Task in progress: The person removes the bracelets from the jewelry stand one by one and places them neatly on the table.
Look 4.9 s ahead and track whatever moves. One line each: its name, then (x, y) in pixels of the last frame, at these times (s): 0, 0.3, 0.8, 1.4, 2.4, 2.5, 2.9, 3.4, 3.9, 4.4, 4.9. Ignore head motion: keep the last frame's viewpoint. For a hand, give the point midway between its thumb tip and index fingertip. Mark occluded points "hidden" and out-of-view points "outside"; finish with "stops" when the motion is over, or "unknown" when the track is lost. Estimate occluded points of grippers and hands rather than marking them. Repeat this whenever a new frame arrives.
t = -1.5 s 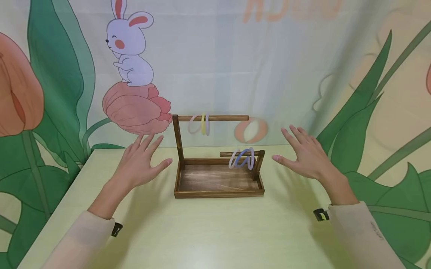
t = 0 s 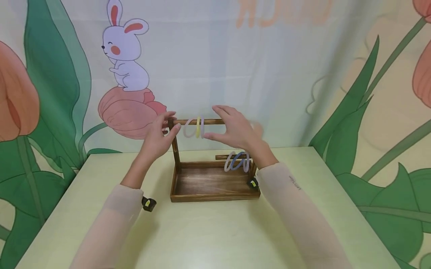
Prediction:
pale lavender bangle: (203, 128) (203, 128) (203, 126) (203, 127) (203, 127) (203, 127) (203, 126) (214, 123) (229, 120) (243, 121) (246, 128)
right hand: (210, 122) (201, 123) (201, 124) (201, 126) (201, 127) (201, 127) (202, 125) (211, 123) (226, 120) (239, 120) (242, 127)

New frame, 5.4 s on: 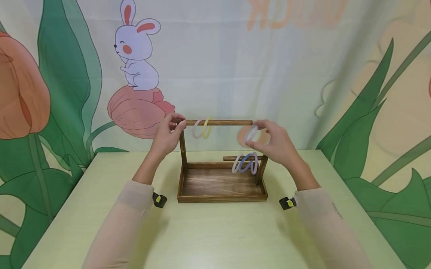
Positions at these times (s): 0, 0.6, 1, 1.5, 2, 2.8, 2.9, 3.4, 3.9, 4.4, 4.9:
pale lavender bangle: (251, 135) (234, 149) (209, 171) (196, 191) (193, 203) (195, 215) (196, 215) (197, 218) stops
right hand: (248, 133) (231, 147) (211, 167) (199, 185) (196, 195) (197, 206) (197, 206) (199, 210) (202, 214) stops

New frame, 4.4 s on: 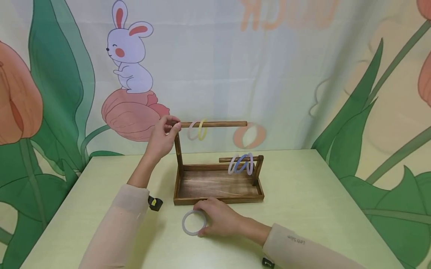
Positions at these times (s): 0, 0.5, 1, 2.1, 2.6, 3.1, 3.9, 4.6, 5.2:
right hand: (198, 215) (197, 217) (198, 216) (197, 188) (201, 134) (204, 114) (201, 127) stops

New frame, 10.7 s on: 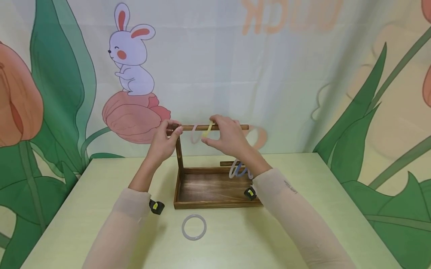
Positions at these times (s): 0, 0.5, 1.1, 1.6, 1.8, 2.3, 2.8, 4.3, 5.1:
yellow bangle: (209, 131) (224, 130) (244, 131) (248, 138) (246, 140) (243, 147) (234, 162) (216, 215) (217, 221)
right hand: (207, 129) (220, 130) (238, 130) (246, 135) (244, 139) (241, 147) (234, 159) (217, 206) (218, 214)

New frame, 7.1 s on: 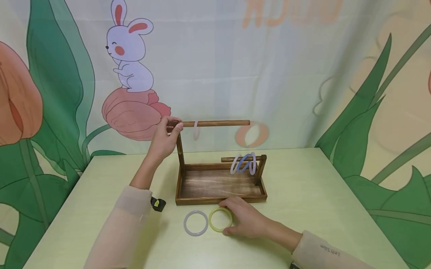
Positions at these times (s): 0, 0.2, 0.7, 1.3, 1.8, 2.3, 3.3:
right hand: (221, 212) (221, 212) (221, 212) (221, 212) (220, 207) (211, 170) (196, 125)

